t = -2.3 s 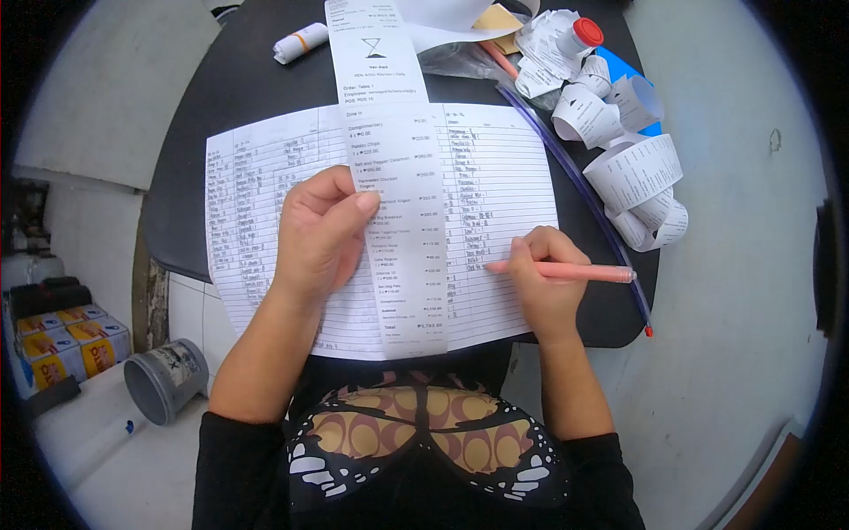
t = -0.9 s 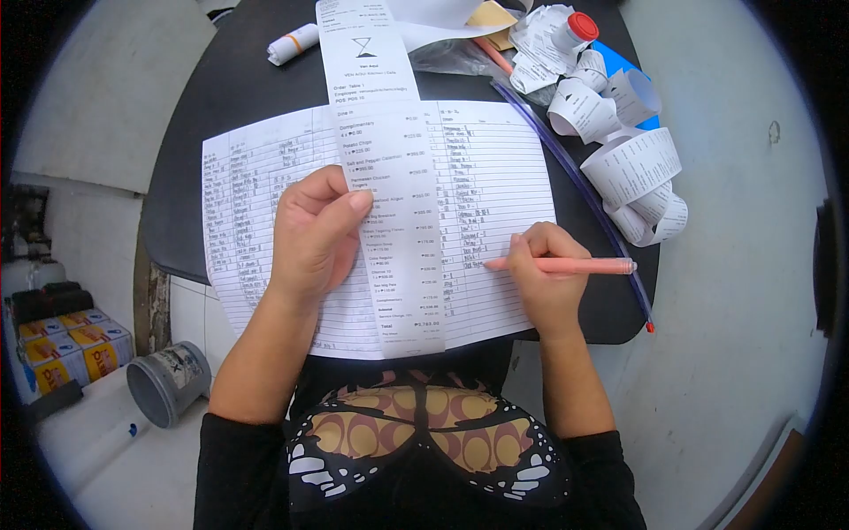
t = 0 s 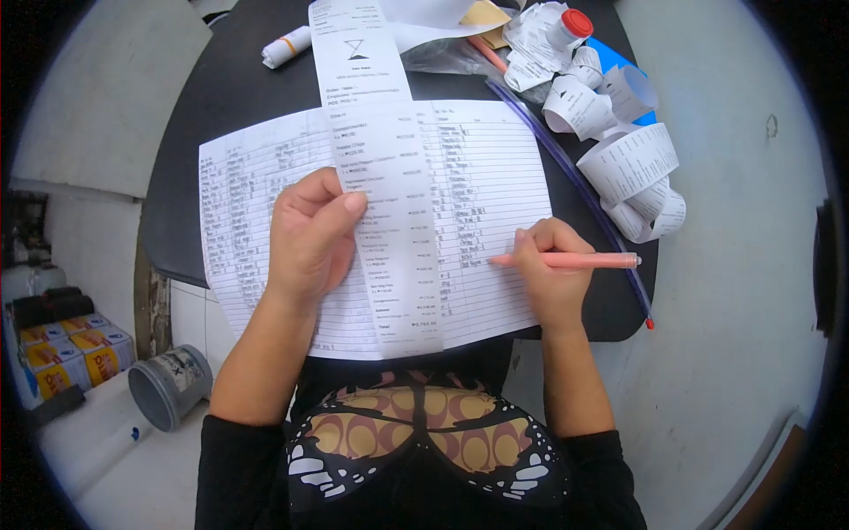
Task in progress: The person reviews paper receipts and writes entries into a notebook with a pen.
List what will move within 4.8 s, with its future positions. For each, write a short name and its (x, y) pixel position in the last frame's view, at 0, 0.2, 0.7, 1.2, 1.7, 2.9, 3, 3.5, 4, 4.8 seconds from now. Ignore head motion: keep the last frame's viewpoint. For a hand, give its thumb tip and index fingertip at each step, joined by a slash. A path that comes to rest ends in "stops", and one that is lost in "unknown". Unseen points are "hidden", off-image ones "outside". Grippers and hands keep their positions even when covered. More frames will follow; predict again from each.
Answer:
long paper receipt strip: (381, 178) (381, 177) (389, 179) (387, 161) (379, 151) (381, 130) (385, 130) (386, 141) stops
pink pen: (565, 260) (564, 261) (574, 254) (505, 222) (496, 212) (498, 216) (503, 215) (575, 236) (567, 252) (574, 237)
left hand: (359, 199)/(366, 200) (357, 199)/(365, 201) (360, 200)/(362, 204) (370, 199)/(375, 207) (337, 180)/(367, 189) (369, 196)/(372, 202) (369, 194)/(374, 202) (371, 200)/(374, 211) stops
right hand: (518, 235)/(531, 263) (516, 234)/(532, 263) (533, 225)/(544, 252) (425, 216)/(449, 193) (414, 204)/(441, 179) (419, 196)/(446, 178) (433, 189)/(453, 177) (572, 201)/(523, 210) (524, 225)/(519, 236) (537, 212)/(531, 231)

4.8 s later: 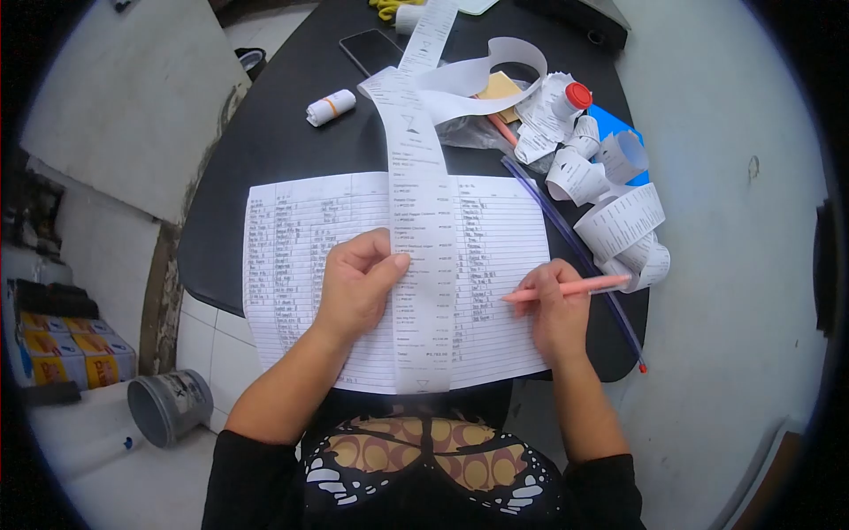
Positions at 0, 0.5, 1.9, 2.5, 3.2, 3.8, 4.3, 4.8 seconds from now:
long paper receipt strip: (421, 209) (422, 212) (419, 210) (420, 211) (419, 211) (423, 210) (410, 202) (435, 146)
pink pen: (566, 289) (553, 215) (551, 222) (550, 223) (550, 223) (550, 235) (556, 231) (560, 235)
left hand: (405, 257)/(407, 266) (405, 258)/(406, 264) (402, 257)/(405, 263) (404, 258)/(406, 265) (404, 257)/(408, 265) (405, 257)/(407, 266) (386, 245)/(392, 250) (413, 171)/(430, 171)
right hand: (537, 269)/(532, 285) (521, 196)/(518, 226) (507, 206)/(521, 228) (506, 207)/(521, 221) (505, 211)/(521, 228) (508, 228)/(524, 247) (519, 223)/(533, 243) (515, 226)/(537, 246)

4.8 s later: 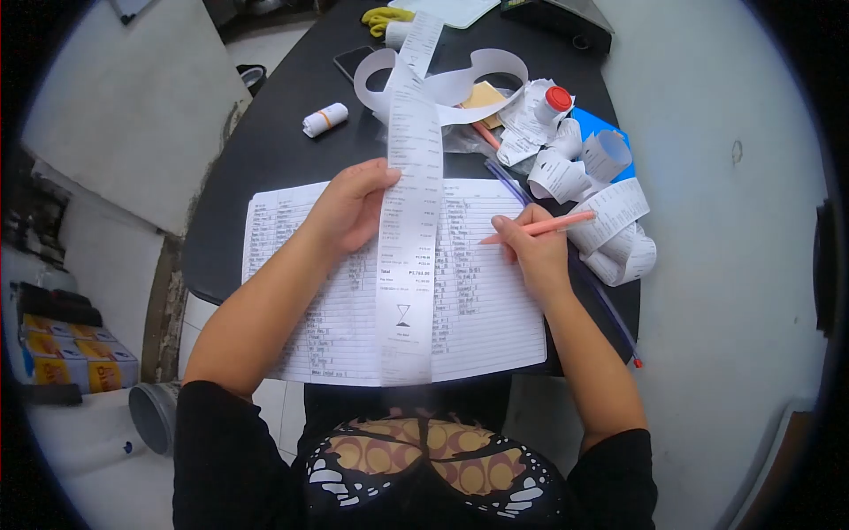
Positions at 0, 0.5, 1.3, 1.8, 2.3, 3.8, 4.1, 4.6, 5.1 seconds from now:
pink pen: (539, 228) (527, 240) (535, 243) (532, 243) (533, 242) (532, 247) (533, 249) (547, 236) (528, 316)
right hand: (494, 222)/(517, 240) (483, 232)/(498, 242) (496, 229)/(508, 250) (493, 228)/(507, 249) (495, 228)/(507, 248) (492, 234)/(504, 254) (491, 237)/(504, 255) (514, 224)/(524, 233) (488, 298)/(502, 318)

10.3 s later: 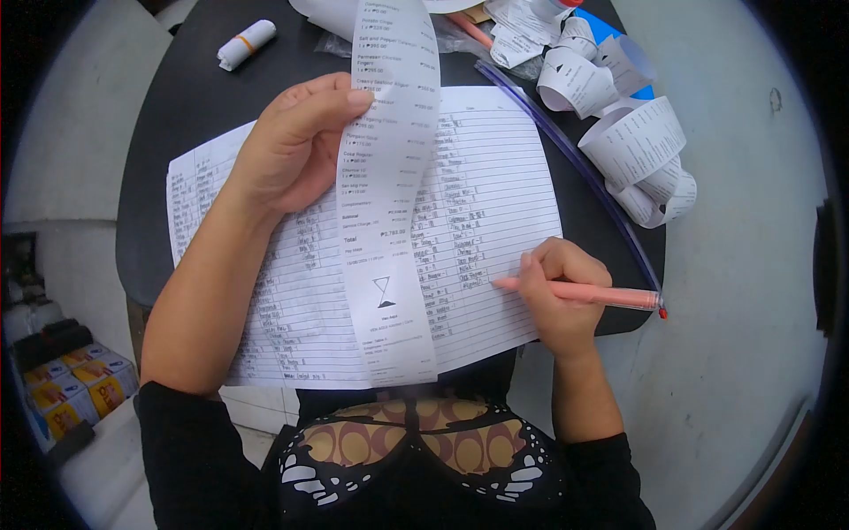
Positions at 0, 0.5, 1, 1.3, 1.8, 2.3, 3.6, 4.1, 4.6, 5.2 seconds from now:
long paper receipt strip: (395, 53) (395, 53) (396, 48) (407, 45) (413, 50) stops
pink pen: (576, 291) (590, 269) (526, 99) (528, 112) (532, 119) (537, 114) (565, 304) (553, 301) stops
left hand: (362, 96)/(378, 103) (356, 99)/(369, 107) (376, 100)/(381, 105) (385, 99)/(388, 109) (383, 104)/(389, 110) (385, 105)/(399, 109) (386, 114)/(388, 117) (388, 109)/(390, 113) (390, 116)/(395, 115) (386, 109)/(388, 113)
right hand: (520, 259)/(538, 288) (545, 239)/(551, 259) (437, 102)/(465, 73) (438, 109)/(473, 83) (445, 107)/(479, 86) (451, 100)/(485, 79) (508, 278)/(526, 304) (495, 276)/(511, 301) stops

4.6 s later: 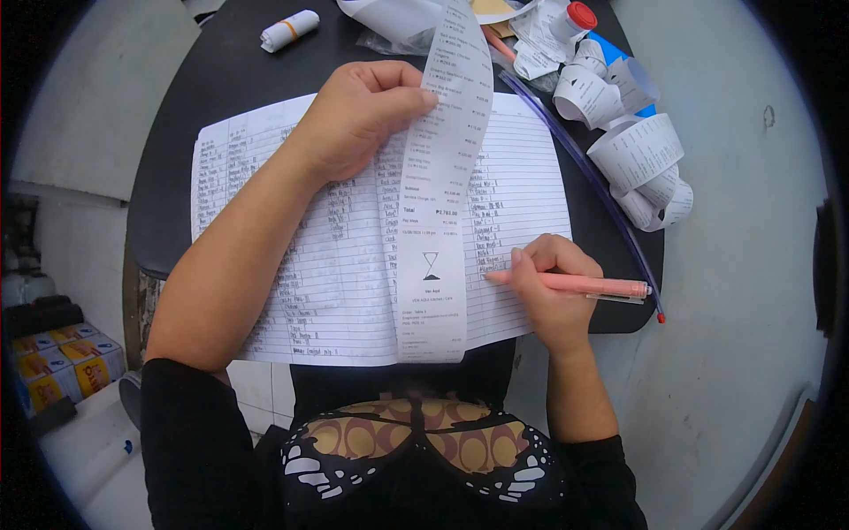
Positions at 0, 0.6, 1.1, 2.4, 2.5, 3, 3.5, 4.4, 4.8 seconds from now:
pink pen: (568, 282) (568, 283) (572, 283) (578, 281) (578, 281) (580, 279) (581, 281) (581, 282) (587, 274)
right hand: (510, 257)/(529, 282) (514, 259)/(531, 282) (518, 255)/(534, 280) (527, 254)/(544, 280) (530, 255)/(548, 282) (529, 252)/(549, 281) (535, 251)/(549, 281) (535, 255)/(551, 286) (537, 250)/(552, 276)

